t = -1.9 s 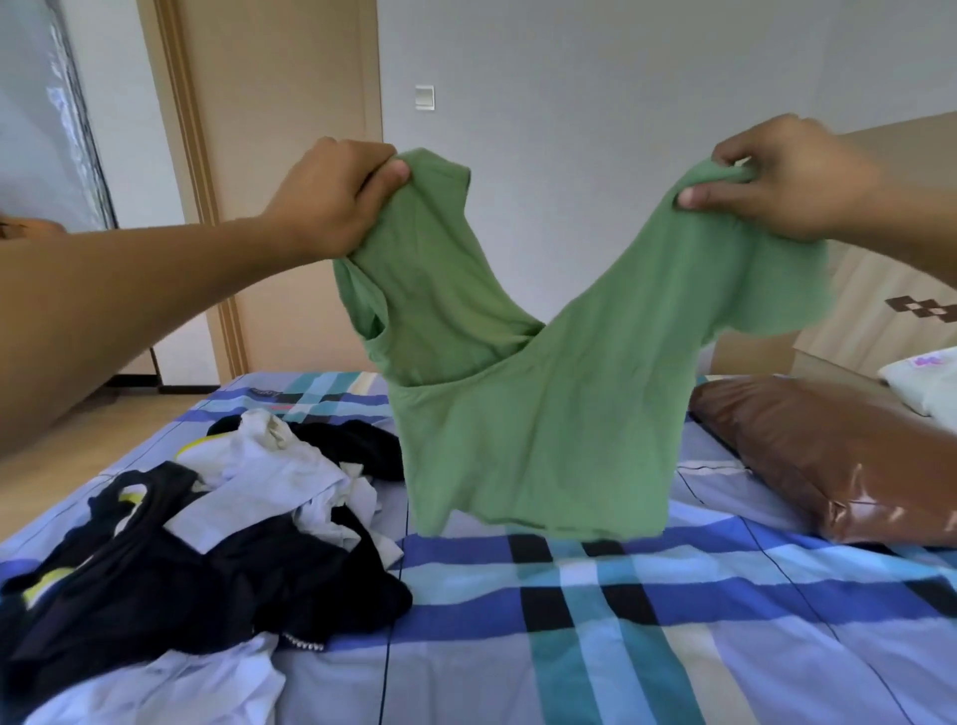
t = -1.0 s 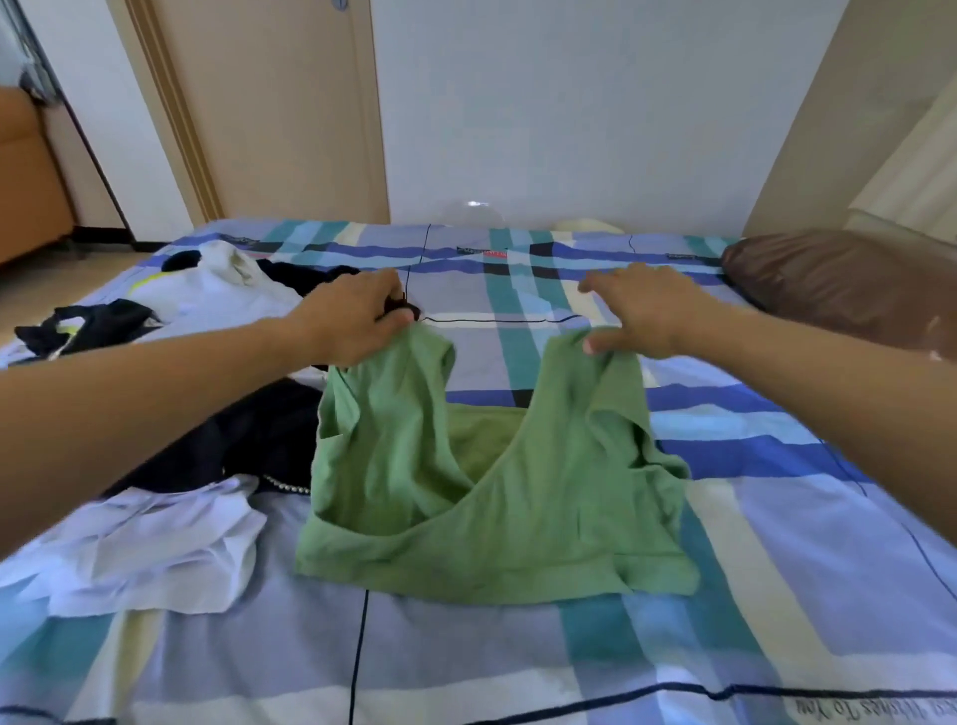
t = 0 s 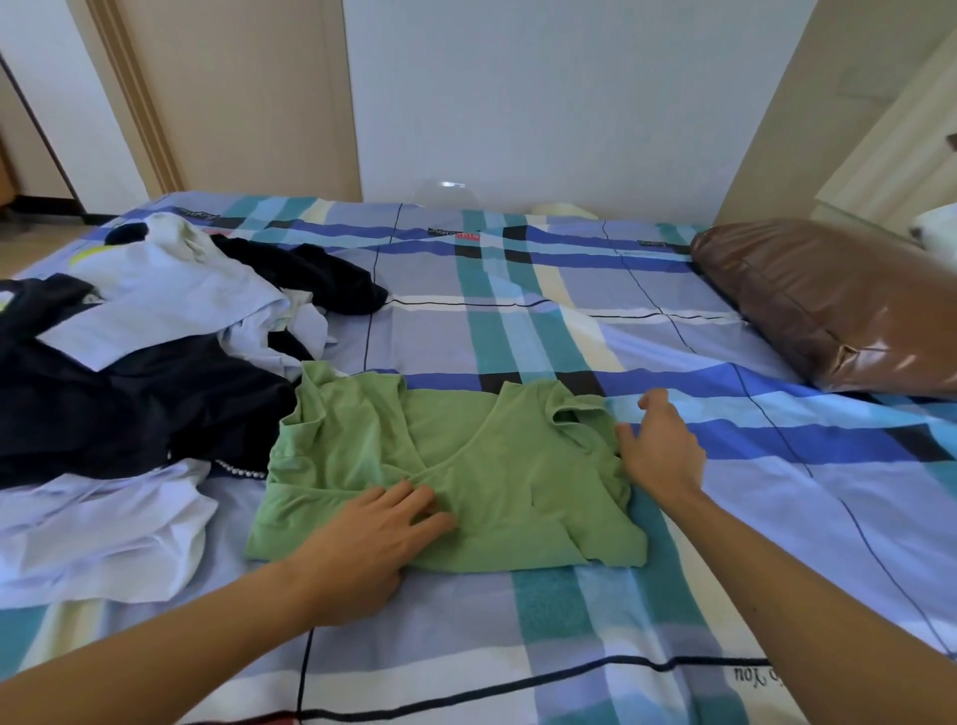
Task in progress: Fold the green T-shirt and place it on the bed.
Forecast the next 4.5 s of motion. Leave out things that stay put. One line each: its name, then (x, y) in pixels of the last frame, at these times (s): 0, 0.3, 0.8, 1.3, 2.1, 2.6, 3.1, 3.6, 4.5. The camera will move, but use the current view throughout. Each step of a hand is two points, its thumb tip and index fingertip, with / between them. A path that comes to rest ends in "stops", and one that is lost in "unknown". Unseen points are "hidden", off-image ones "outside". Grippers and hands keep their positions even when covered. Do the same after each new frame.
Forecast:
green T-shirt: (461, 478) (458, 478) (447, 483) (544, 576) (428, 579) (447, 575) (437, 568) (434, 561) (507, 556)
left hand: (387, 564)/(441, 527) (416, 565)/(446, 553) (377, 564)/(419, 523) (484, 604)/(491, 559) (413, 485)/(422, 475) (432, 515)/(448, 455) (334, 591)/(390, 491) (352, 699)/(439, 594) (449, 567)/(429, 454)
right hand: (623, 420)/(642, 409) (563, 464)/(584, 424) (584, 530)/(609, 461) (711, 595)/(671, 549) (419, 602)/(411, 466) (495, 609)/(480, 539) (526, 671)/(480, 551) (554, 627)/(477, 570) (549, 538)/(544, 459)

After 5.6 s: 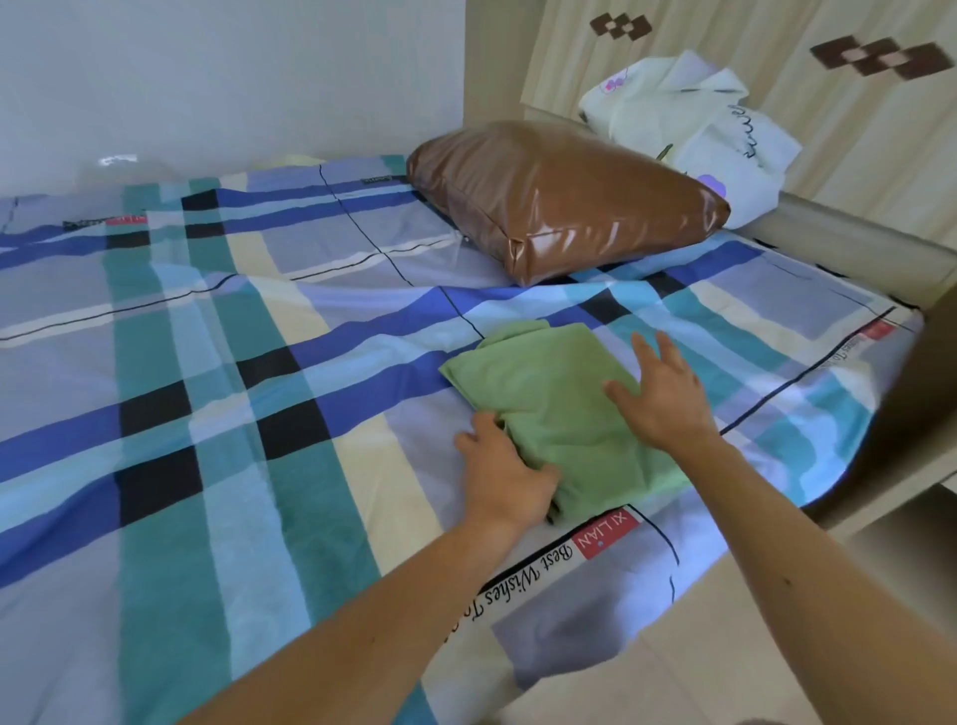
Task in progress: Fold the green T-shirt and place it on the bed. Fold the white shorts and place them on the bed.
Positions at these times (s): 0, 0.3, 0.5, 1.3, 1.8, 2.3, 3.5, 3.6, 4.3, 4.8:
green T-shirt: (565, 416) (544, 410) (434, 413) stops
left hand: (553, 466)/(505, 413) (563, 488)/(535, 426) (459, 449)/(426, 407) outside outside outside outside outside outside outside
right hand: (607, 385)/(639, 335) (565, 405)/(589, 365) (482, 378)/(512, 316) outside outside outside outside outside outside/(54, 504) outside

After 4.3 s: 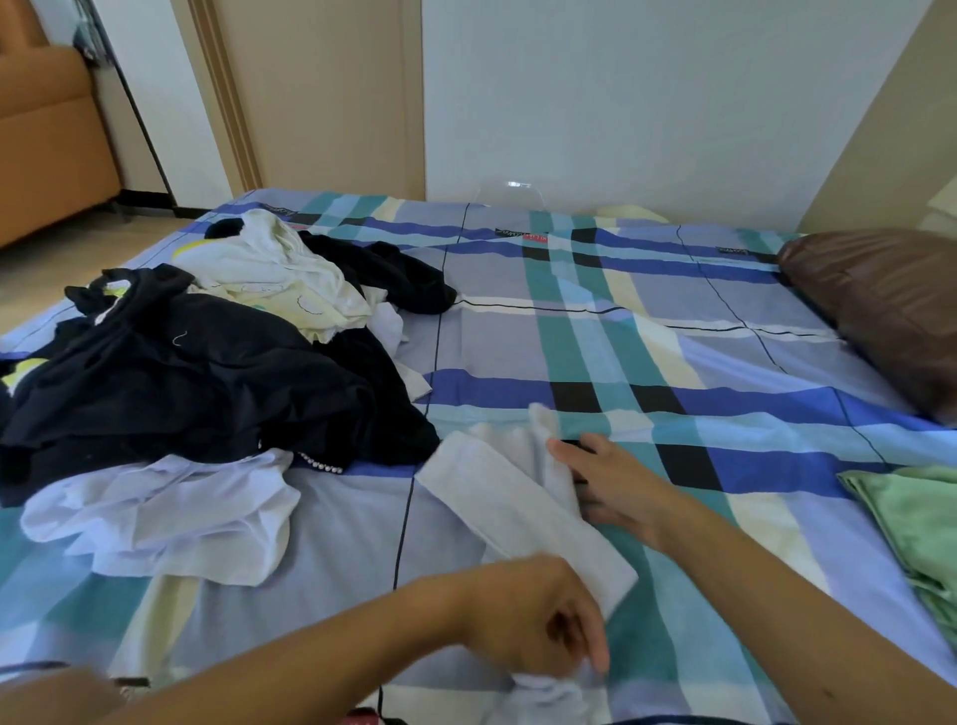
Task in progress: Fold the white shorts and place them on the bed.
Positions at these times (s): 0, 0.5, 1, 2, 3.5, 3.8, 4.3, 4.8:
white shorts: (523, 516) (538, 475) (557, 435) (626, 426) (504, 393) (453, 558) (467, 556) (398, 556)
left hand: (558, 636)/(600, 652) (502, 388)/(439, 344) (508, 334)/(514, 334) (704, 164)/(655, 188) (195, 299)/(194, 269) (260, 492)/(243, 435) (522, 651)/(544, 558) (541, 494)/(551, 509)
right hand: (543, 441)/(555, 447) (565, 406)/(556, 370) (635, 340)/(636, 325) (653, 343)/(623, 310) (708, 459)/(693, 460) (642, 557)/(651, 544) (697, 530)/(700, 513) (552, 510)/(529, 469)

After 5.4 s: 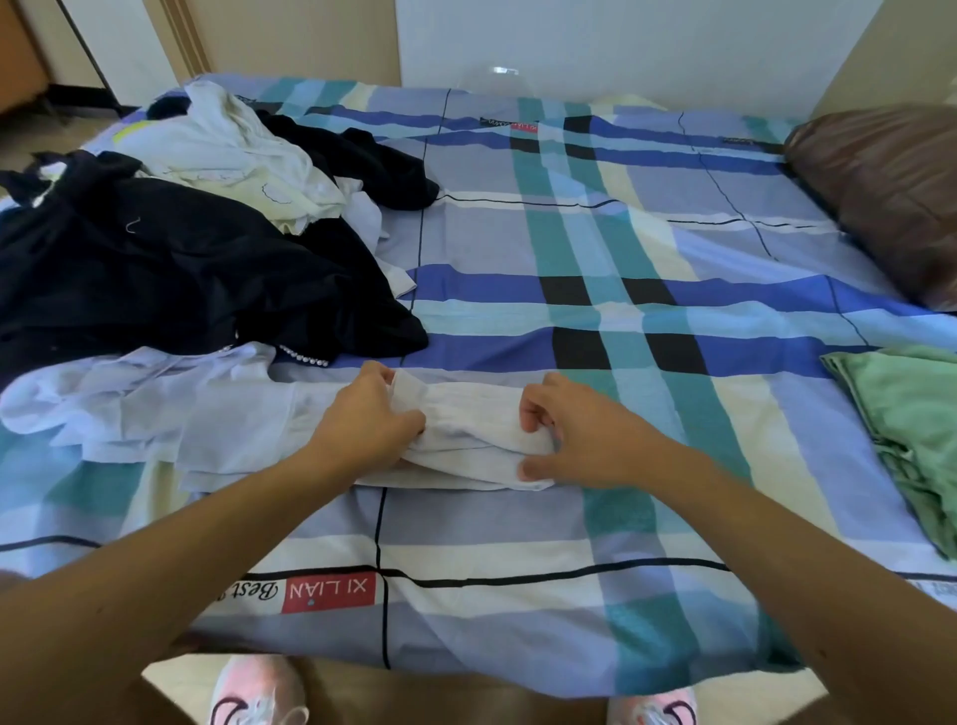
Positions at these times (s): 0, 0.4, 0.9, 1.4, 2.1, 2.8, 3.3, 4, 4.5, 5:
white shorts: (404, 441) (398, 436) (501, 425) (403, 435) (432, 443) (505, 524) (511, 524) (518, 519) (511, 525) (509, 526)
left hand: (421, 415)/(400, 377) (428, 439)/(427, 399) (516, 509)/(512, 444) (387, 404)/(369, 391) (446, 399)/(416, 341) (470, 444)/(457, 434) (480, 498)/(461, 532) (515, 522)/(484, 550) (498, 507)/(497, 528) (471, 480)/(468, 510)
right hand: (520, 472)/(533, 432) (507, 413)/(541, 369) (599, 380)/(612, 329) (436, 392)/(445, 338) (460, 440)/(461, 363) (565, 468)/(548, 441) (554, 507)/(599, 535) (544, 533)/(586, 526) (536, 618)/(526, 569) (567, 609)/(590, 590)

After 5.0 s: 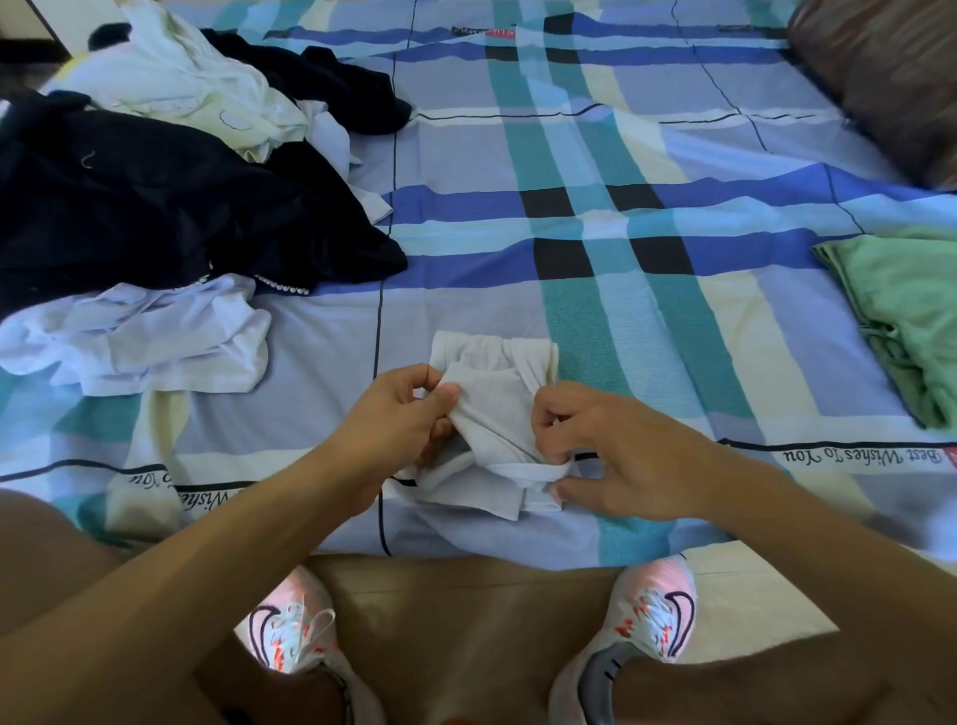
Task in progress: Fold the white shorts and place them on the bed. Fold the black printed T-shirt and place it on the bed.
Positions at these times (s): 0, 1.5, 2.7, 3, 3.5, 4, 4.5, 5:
white shorts: (490, 422) (509, 421) (524, 416) (698, 317) (775, 345) (747, 348) (687, 292) (687, 292)
left hand: (453, 384)/(451, 411) (497, 339)/(458, 396) (502, 369)/(453, 351) (628, 303)/(598, 273) (735, 347)/(703, 284) (771, 397)/(722, 308) (443, 299)/(419, 245) (239, 277)/(177, 195)
right hand: (549, 491)/(569, 471) (517, 364)/(565, 372) (538, 394)/(560, 352) (719, 325)/(733, 209) (806, 369)/(784, 319) (769, 405)/(744, 306) (512, 291)/(487, 197) (395, 313)/(364, 221)

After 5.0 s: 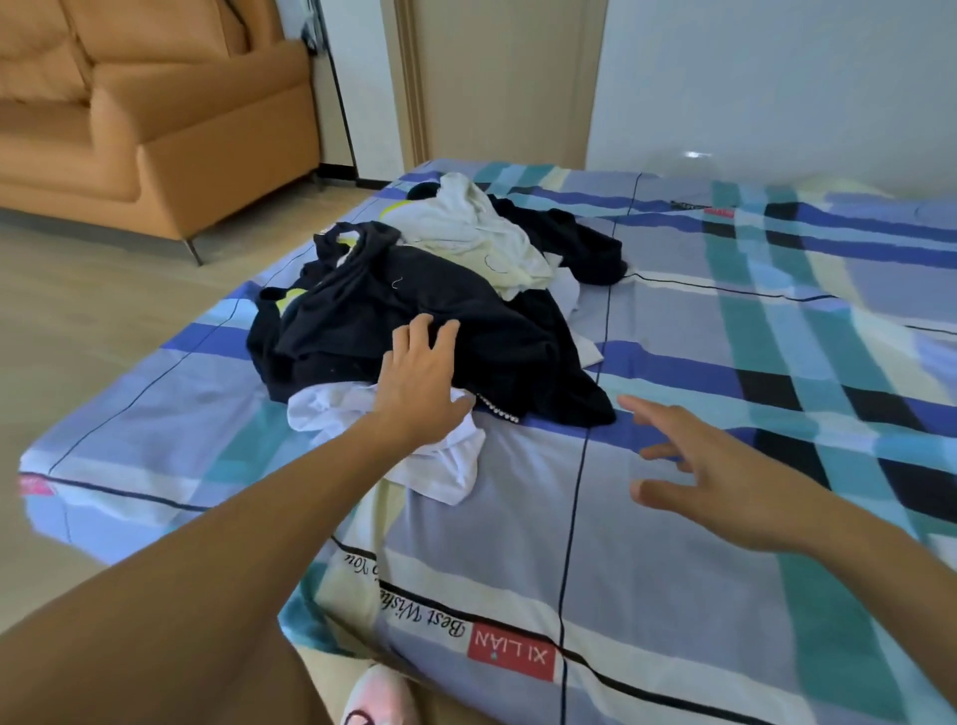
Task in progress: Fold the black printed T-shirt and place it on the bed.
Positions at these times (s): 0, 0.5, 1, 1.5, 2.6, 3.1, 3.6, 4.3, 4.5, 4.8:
black T-shirt with yellow trim: (396, 306) (424, 303) (514, 363) (682, 438) (657, 447) (642, 394) (648, 393) (677, 399) (762, 467) (757, 459)
cream garment with yellow collar: (467, 232) (467, 232) (467, 232) (467, 232) (612, 339) (504, 200) (364, 257) (394, 259) stops
left hand: (471, 397)/(450, 323) (524, 318)/(531, 318) (688, 449)/(713, 427) (556, 429)/(574, 340) (601, 382)/(577, 371) (440, 172)/(457, 154) (434, 290)/(426, 268) (605, 335)/(578, 367) (738, 368)/(687, 378) (662, 407)/(665, 397)
right hand: (626, 487)/(614, 391) (656, 471)/(668, 366) (682, 440)/(656, 425) (915, 471)/(838, 422) (667, 538)/(716, 433) (694, 459)/(703, 454) (716, 468)/(726, 468) (788, 421)/(795, 381) (694, 441)/(704, 385) (880, 442)/(833, 430)

